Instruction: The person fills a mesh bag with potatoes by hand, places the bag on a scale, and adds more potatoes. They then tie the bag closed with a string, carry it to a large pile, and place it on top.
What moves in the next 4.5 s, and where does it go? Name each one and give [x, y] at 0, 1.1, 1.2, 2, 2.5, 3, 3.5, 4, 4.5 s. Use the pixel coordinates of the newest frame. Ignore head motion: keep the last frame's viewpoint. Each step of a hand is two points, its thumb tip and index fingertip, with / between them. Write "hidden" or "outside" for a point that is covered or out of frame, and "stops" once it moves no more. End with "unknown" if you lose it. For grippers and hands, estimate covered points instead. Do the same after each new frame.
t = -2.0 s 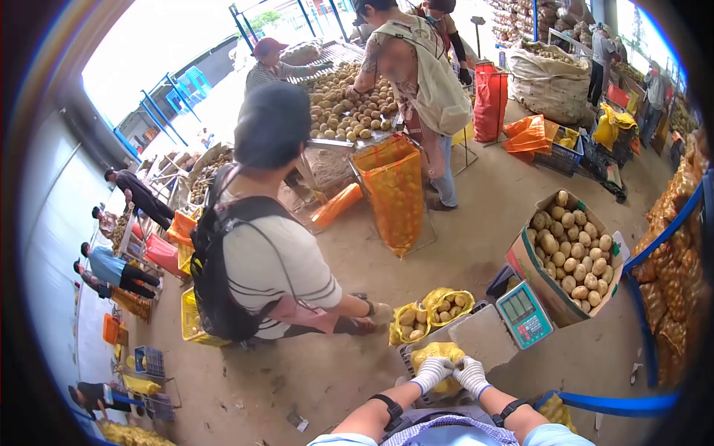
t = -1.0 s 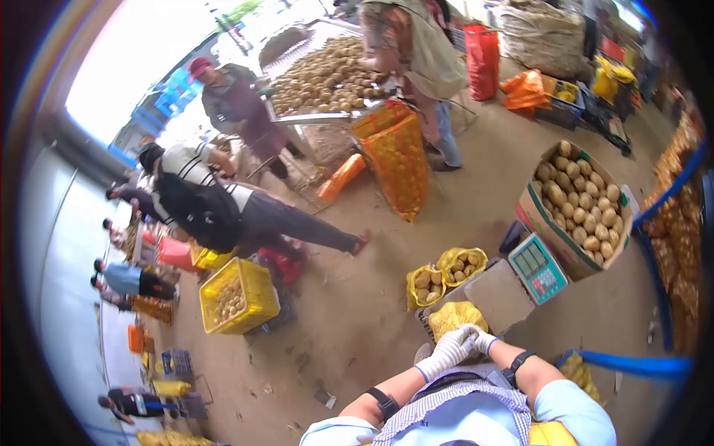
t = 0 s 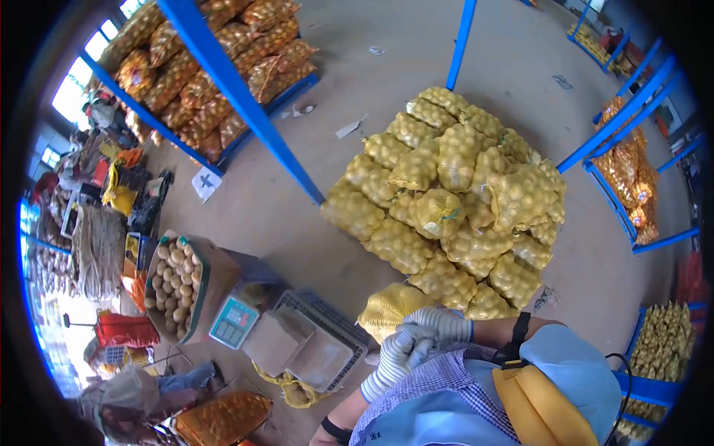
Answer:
yellow mesh bag of potatoes: [396, 312] [447, 178] [440, 184] [434, 196] [412, 212] stops
yellow mesh bag of potatoes: [299, 392] [299, 392] [299, 392] [299, 392] [299, 392] [299, 392] [300, 398] [311, 420] outside
left hand: [433, 343]/[434, 327] [425, 293]/[413, 278] [413, 312]/[401, 298] [392, 330]/[383, 327] [365, 390]/[360, 389] [318, 410]/[328, 411] [312, 395]/[318, 391] [332, 430]/[337, 430] outside
right hand: [406, 340]/[408, 340] [445, 160]/[450, 160] [435, 171]/[440, 171] [420, 194]/[421, 185] [384, 349]/[385, 345] [299, 411]/[293, 402] [282, 392]/[280, 387] [299, 415]/[302, 409] outside

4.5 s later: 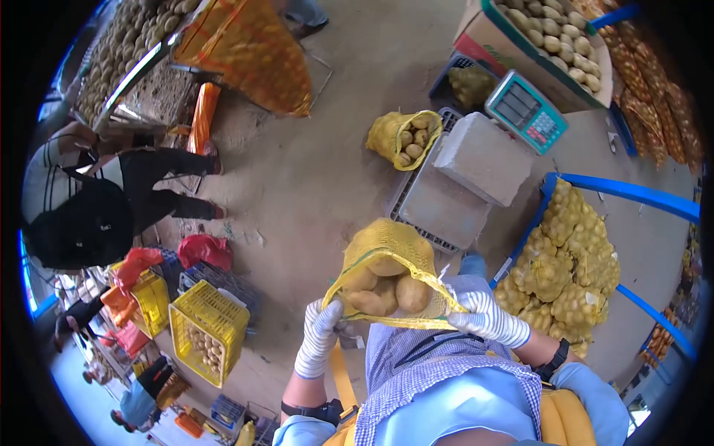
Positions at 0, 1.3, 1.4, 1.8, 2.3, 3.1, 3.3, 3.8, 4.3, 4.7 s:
yellow mesh bag of potatoes: [388, 273] [512, 233] [506, 228] [491, 219] [489, 223] [489, 219] [499, 222] [494, 218] [496, 218] [498, 223]
large oblong potato: hidden hidden hidden hidden hidden [459, 191] [476, 190] [579, 48] [569, 28] [569, 28]
pale oval potato: hidden hidden hidden hidden hidden hidden hidden hidden [464, 205] [489, 199]
left hand: [339, 300]/[350, 308] [501, 209]/[477, 183] [503, 214]/[478, 182] [479, 224]/[457, 196] [473, 215]/[461, 196] [480, 217]/[466, 198] [468, 209]/[453, 194] [471, 215]/[457, 199] [470, 221]/[456, 205] [473, 223]/[450, 208]
right hand: [451, 317]/[455, 325] [545, 241]/[567, 200] [535, 235]/[543, 201] [506, 200]/[504, 186] [504, 201]/[500, 194] [479, 209]/[474, 181] [513, 211]/[507, 183] [631, 56]/[618, 51] [493, 236]/[488, 214] [538, 206]/[520, 194]

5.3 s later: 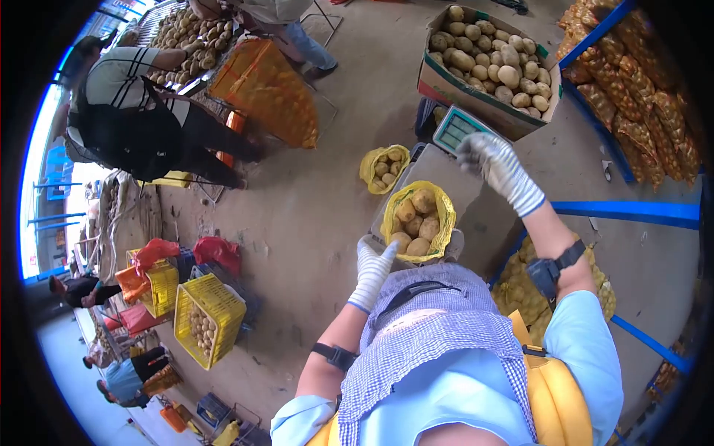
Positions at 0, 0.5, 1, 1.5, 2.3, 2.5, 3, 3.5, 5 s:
yellow mesh bag of potatoes: [417, 223] [412, 225] [414, 223] [413, 218] [414, 218] [419, 217] [432, 219] [425, 224] [431, 217]
brown potato: [418, 248] [418, 248] [418, 248] [396, 233] [404, 221] [439, 228] [538, 114] [505, 95] [505, 95]
left hand: [391, 243]/[370, 238] [390, 254]/[392, 256] [393, 247]/[393, 245] [388, 243]/[393, 246] [387, 243]/[389, 242] [400, 244]/[398, 245] [416, 251]/[412, 246] [435, 285]/[427, 275] [427, 220]/[408, 211]
right hand: [477, 137]/[466, 142] [416, 252]/[417, 242] [434, 215]/[431, 209] [408, 247]/[403, 225] [410, 234]/[402, 210] [446, 225]/[431, 211] [559, 101]/[545, 102] [460, 256]/[457, 261] [511, 183]/[515, 186]

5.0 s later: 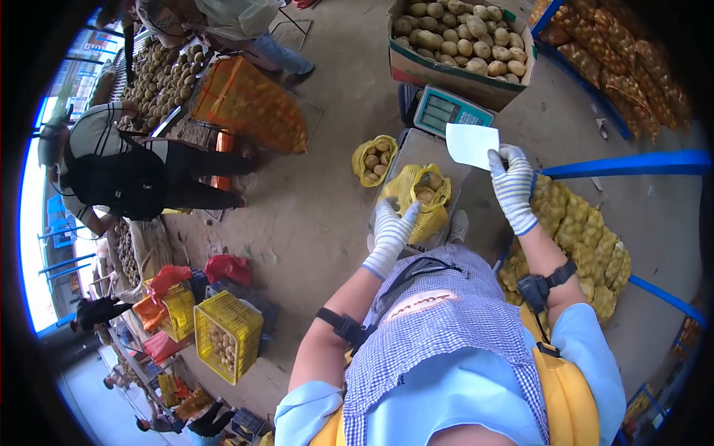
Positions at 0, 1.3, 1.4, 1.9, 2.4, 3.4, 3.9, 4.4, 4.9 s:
yellow mesh bag of potatoes: [416, 202] [407, 207] [408, 207] [410, 220] [413, 224] [420, 218] [394, 243] [392, 224] [386, 207]
white paper label: [472, 145] hidden hidden hidden hidden hidden hidden hidden [390, 213]
green string: hidden [412, 180] [412, 180] hidden hidden [415, 224] [427, 202] [438, 181] [374, 294]
left hand: [414, 205]/[394, 199] [377, 240]/[376, 239] [375, 239]/[375, 241] [401, 187]/[389, 168] [396, 201]/[390, 195] [409, 228]/[416, 224] [404, 260]/[413, 254] [394, 226]/[357, 178] [435, 211]/[420, 189]
right hand: [491, 153]/[496, 156] [445, 187]/[455, 181] [435, 198]/[436, 200] [446, 246]/[451, 243] [452, 227]/[453, 225] [425, 248]/[417, 237] [412, 275]/[396, 269] [448, 204]/[446, 225] [382, 294]/[388, 295]

